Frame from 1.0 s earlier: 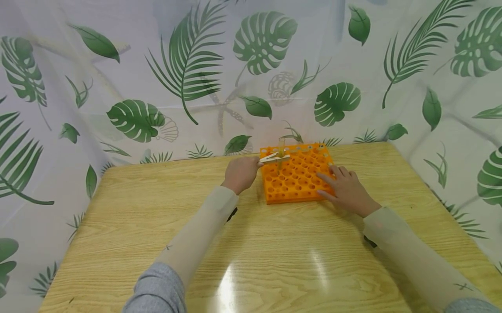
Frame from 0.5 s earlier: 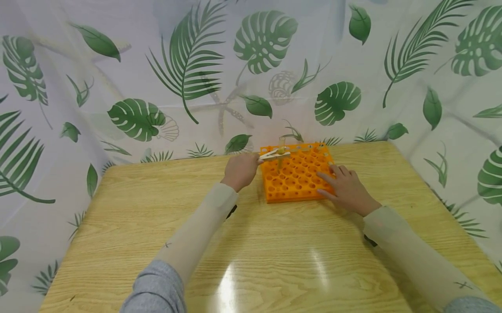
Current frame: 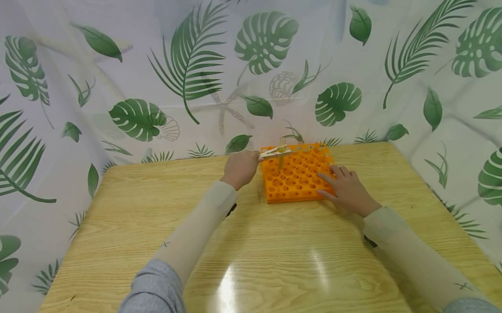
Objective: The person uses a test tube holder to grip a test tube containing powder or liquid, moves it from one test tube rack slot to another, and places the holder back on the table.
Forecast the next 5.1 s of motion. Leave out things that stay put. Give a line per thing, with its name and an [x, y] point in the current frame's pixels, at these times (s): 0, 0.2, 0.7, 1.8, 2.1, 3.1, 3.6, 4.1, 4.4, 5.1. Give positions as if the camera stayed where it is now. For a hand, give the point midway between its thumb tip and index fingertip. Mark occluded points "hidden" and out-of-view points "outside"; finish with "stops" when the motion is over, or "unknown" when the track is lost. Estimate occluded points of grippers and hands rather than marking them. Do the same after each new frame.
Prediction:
wooden test tube holder: [270, 154] [270, 154] [271, 151] [272, 146] [272, 144] [272, 142] [272, 142] [273, 145] [272, 147] [258, 154]
left hand: [267, 163] [266, 163] [267, 160] [267, 155] [267, 154] [266, 151] [266, 152] [267, 155] [265, 158] [257, 161]

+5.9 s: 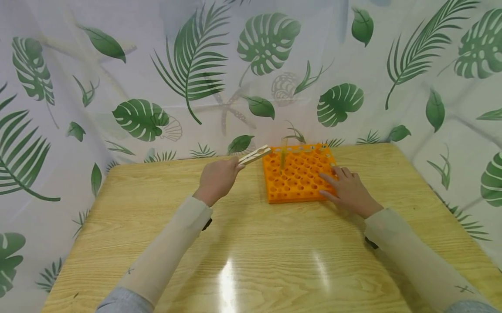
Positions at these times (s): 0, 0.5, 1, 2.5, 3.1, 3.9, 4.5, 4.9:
wooden test tube holder: [249, 158] [244, 159] [239, 160] [226, 171] [226, 180] [223, 182] stops
left hand: [247, 169] [244, 170] [239, 172] [234, 172] [234, 180] [230, 181] [228, 185] [228, 187]

